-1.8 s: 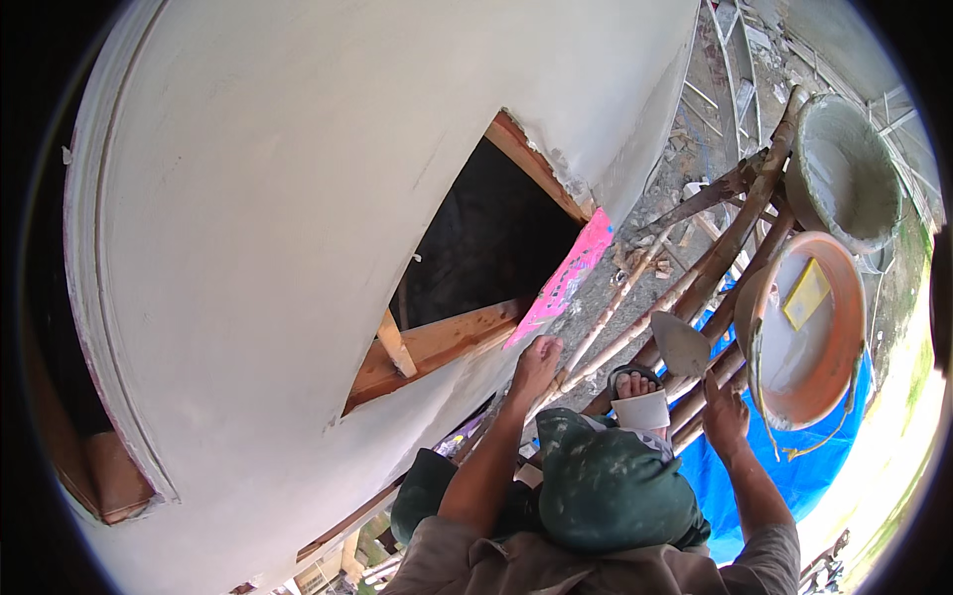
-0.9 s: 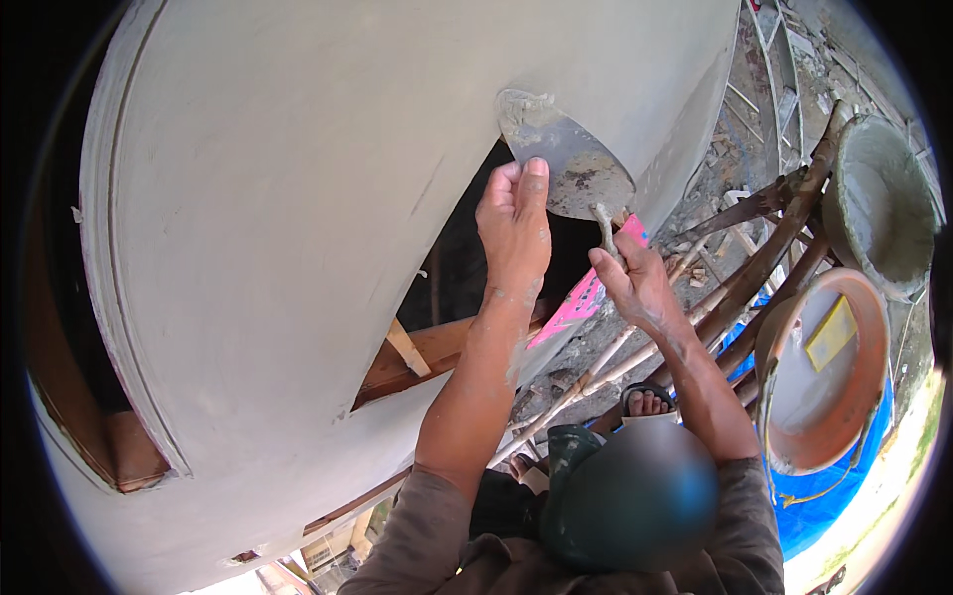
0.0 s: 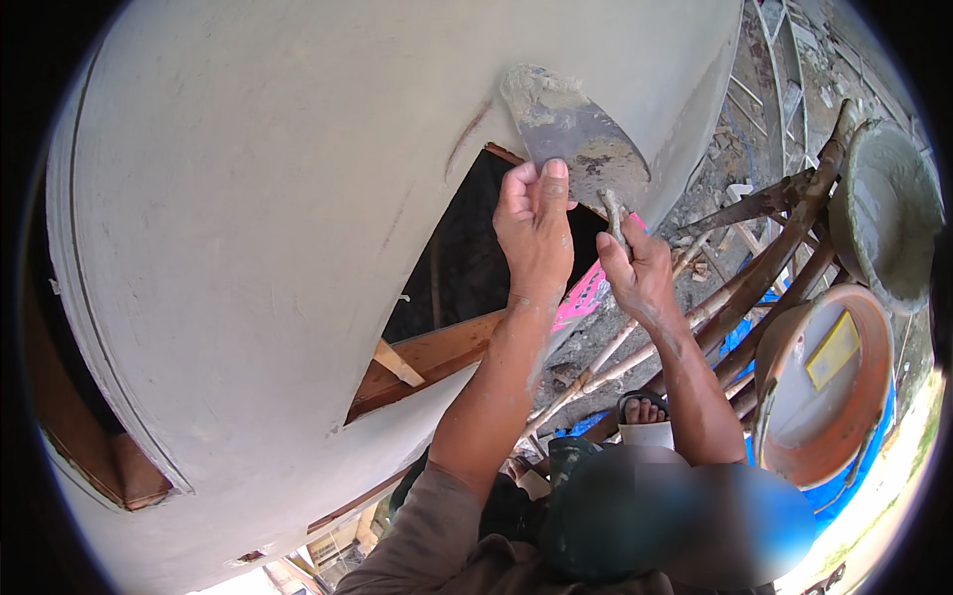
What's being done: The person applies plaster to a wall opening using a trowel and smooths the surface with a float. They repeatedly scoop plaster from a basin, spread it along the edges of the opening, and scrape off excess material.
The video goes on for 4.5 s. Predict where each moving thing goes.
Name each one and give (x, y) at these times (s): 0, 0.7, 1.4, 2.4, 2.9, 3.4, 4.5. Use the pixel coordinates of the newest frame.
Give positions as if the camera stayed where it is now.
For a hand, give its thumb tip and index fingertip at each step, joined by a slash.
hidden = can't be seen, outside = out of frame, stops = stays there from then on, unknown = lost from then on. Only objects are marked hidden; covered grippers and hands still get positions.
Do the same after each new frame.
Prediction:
metal trowel with wooden handle: (593, 156) (569, 197) (616, 184) (617, 139) (615, 148) (604, 161) (624, 146)
left hand: (554, 161)/(555, 166) (533, 204)/(538, 206) (599, 183)/(573, 175) (660, 120)/(592, 120) (655, 129)/(598, 128) (646, 138)/(593, 136) (666, 136)/(596, 118)
right hand: (596, 238)/(621, 255) (595, 261)/(623, 272) (625, 254)/(652, 263) (641, 224)/(670, 241) (644, 229)/(672, 245) (644, 235)/(674, 250) (644, 252)/(678, 264)

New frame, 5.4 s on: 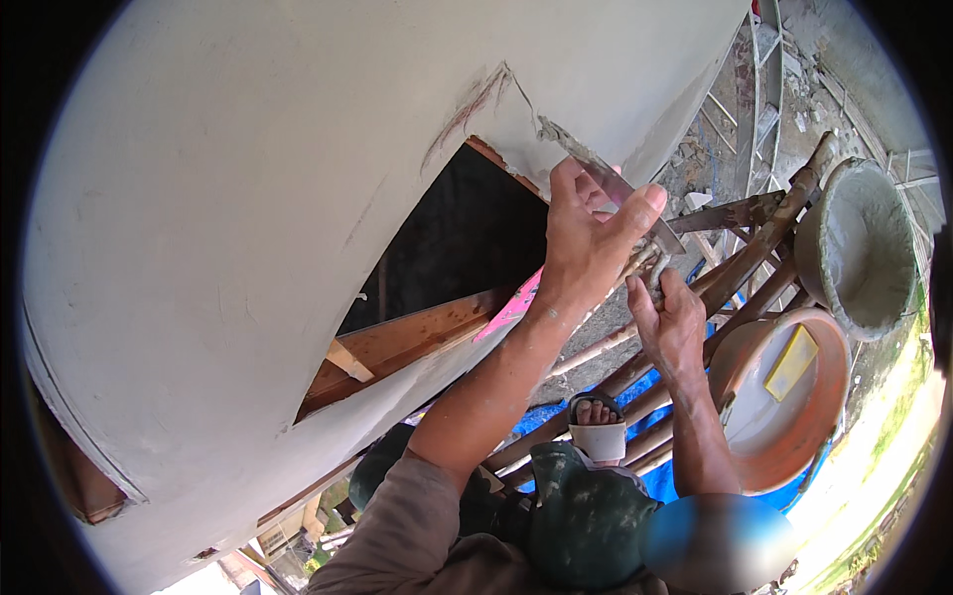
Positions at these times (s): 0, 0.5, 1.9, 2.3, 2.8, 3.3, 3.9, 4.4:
metal trowel with wooden handle: (616, 189) (605, 166) (614, 255) (607, 255) (612, 280) (676, 371) (628, 240) (629, 237)
left hand: (656, 193)/(594, 158) (642, 161)/(583, 138) (602, 226)/(591, 223) (550, 290)/(538, 288) (565, 291)/(547, 277) (541, 252)/(530, 242) (597, 206)/(592, 219) (597, 202)/(605, 220)
right hand: (628, 284)/(656, 298) (619, 261)/(652, 280) (611, 298)/(630, 308) (605, 300)/(618, 307) (606, 310)/(617, 313) (658, 380)/(656, 363) (637, 288)/(644, 289) (639, 287)/(644, 289)

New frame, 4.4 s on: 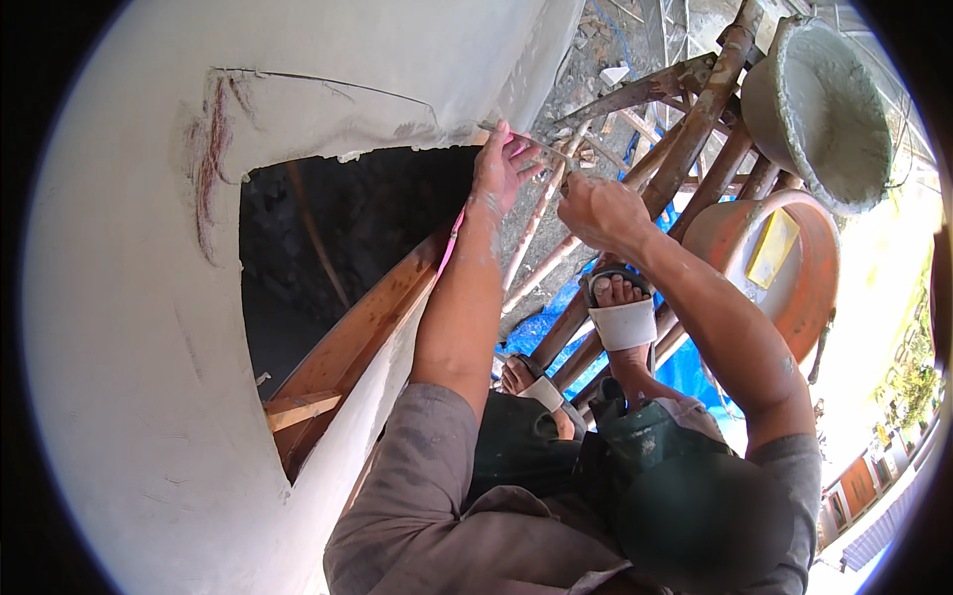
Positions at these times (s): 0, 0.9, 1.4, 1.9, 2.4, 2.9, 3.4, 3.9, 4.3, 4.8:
metal trowel with wooden handle: (548, 149) (545, 152) (545, 144) (545, 143) (547, 143) (547, 141) (552, 144) (573, 165) (525, 203) (472, 185)
left hand: (500, 121)/(516, 136) (497, 124)/(515, 135) (495, 119)/(517, 127) (496, 117)/(508, 127) (493, 116)/(501, 125) (489, 112)/(500, 121) (486, 105)/(496, 117) (528, 127)/(504, 134) (503, 176)/(489, 170) (464, 173)/(452, 175)
right hand: (577, 203)/(583, 201) (571, 204)/(581, 203) (573, 203)/(588, 200) (582, 207)/(592, 205) (586, 210)/(597, 210) (590, 220)/(606, 215) (595, 233)/(616, 222) (620, 255)/(639, 244) (543, 239)/(552, 250) (470, 211)/(463, 234)

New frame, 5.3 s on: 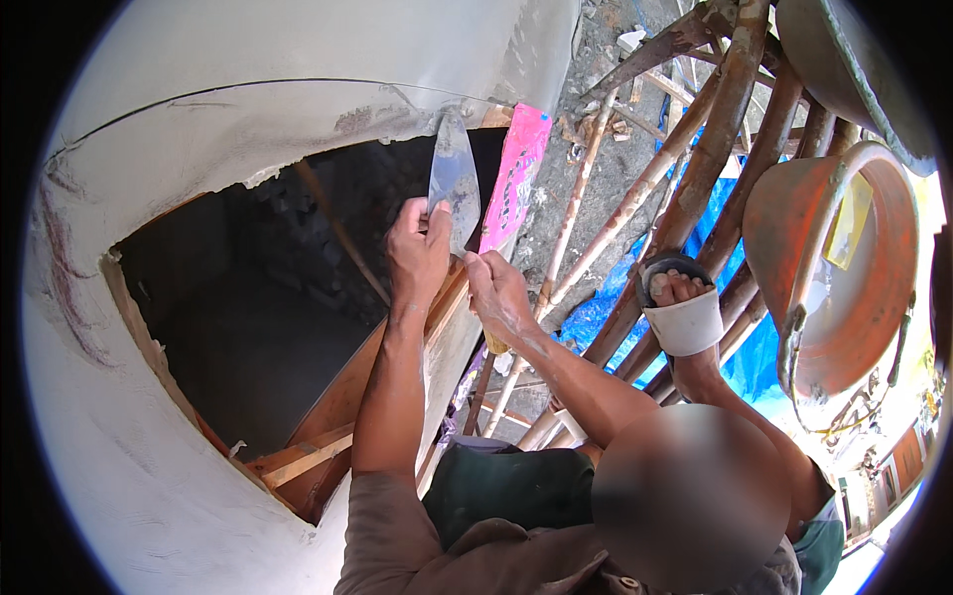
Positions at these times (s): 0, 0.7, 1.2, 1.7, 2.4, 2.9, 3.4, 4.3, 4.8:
metal trowel with wooden handle: (456, 190) (480, 173) (439, 189) (479, 176) (410, 207) (415, 204) (419, 204) (310, 211) (293, 220)
left hand: (444, 204)/(441, 209) (466, 159)/(457, 174) (422, 179)/(419, 196) (462, 160)/(454, 181) (372, 195)/(370, 224) (388, 210)/(386, 242) (395, 212)/(392, 235) (271, 263)/(297, 280) (268, 295)/(301, 307)
right hand: (469, 257)/(470, 278) (487, 228)/(489, 251) (463, 256)/(471, 269) (494, 235)/(496, 255) (435, 286)/(450, 296) (433, 296)/(437, 309) (444, 292)/(445, 316) (389, 341)/(407, 340) (385, 346)/(401, 352)

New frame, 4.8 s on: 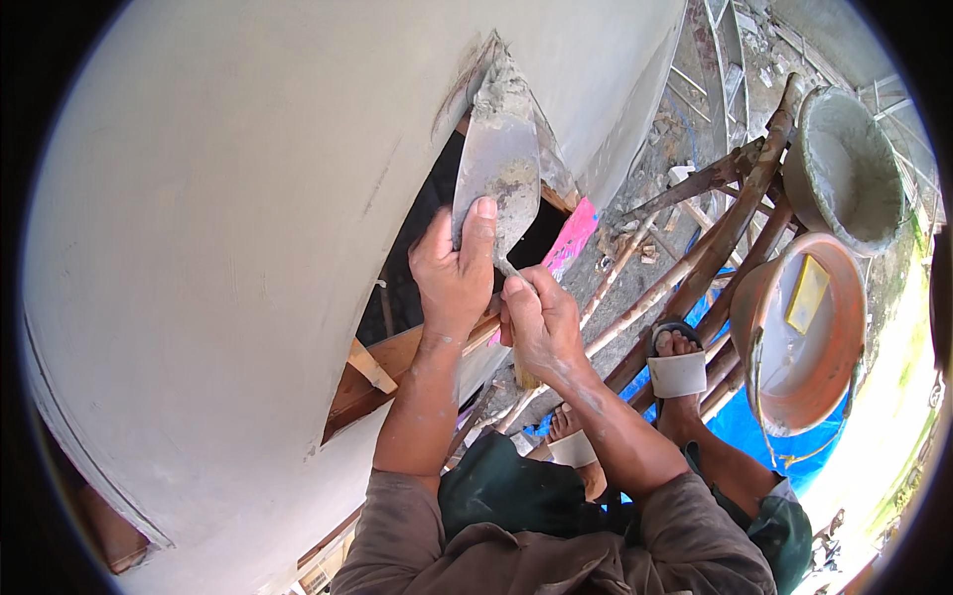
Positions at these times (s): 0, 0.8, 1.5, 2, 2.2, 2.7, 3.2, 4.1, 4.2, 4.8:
metal trowel with wooden handle: (503, 176) (695, 338) (632, 213) (615, 217) (618, 216) (614, 211) (617, 207) (620, 204) stops
left hand: (485, 198)/(478, 224) (510, 325)/(505, 315) (587, 252)/(573, 234) (570, 272)/(557, 262) (563, 295)/(554, 281) (500, 328)/(489, 321) (513, 315)/(504, 311) stops
right hand: (508, 279)/(503, 297) (654, 352)/(654, 343) (648, 265)/(659, 263) (634, 255)/(636, 257) (634, 253)/(636, 256) (629, 249)/(634, 252) (631, 248)/(641, 247) (637, 247)/(646, 244) stops

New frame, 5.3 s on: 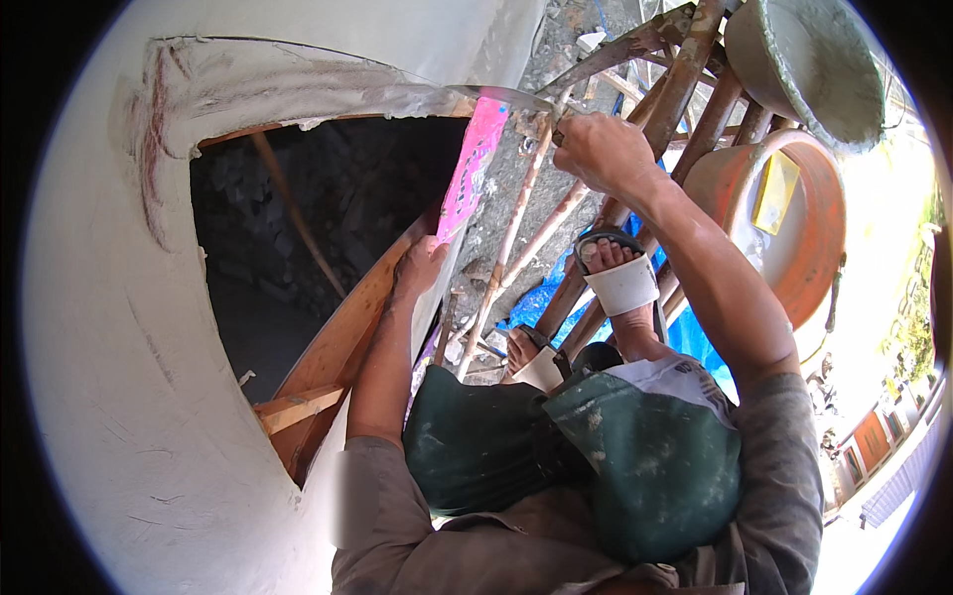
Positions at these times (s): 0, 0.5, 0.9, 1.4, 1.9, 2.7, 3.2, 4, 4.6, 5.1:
metal trowel with wooden handle: (520, 100) (523, 123) (529, 112) stops
left hand: (444, 245)/(436, 243) (480, 190)/(471, 196) (495, 86)/(496, 102) (488, 88)/(501, 101) (490, 88)/(497, 100) (491, 88)/(498, 99) (488, 88)/(500, 100) (486, 84)/(498, 98) (485, 81)/(492, 95) (498, 80)/(503, 96)
right hand: (565, 153)/(578, 146) (578, 182)/(590, 178) (561, 163)/(574, 163) (549, 162)/(564, 160) (548, 165)/(564, 162) (547, 167)/(563, 165) (557, 167)/(562, 170) (555, 167)/(573, 165) (564, 173)/(581, 168) (564, 169)/(576, 169)

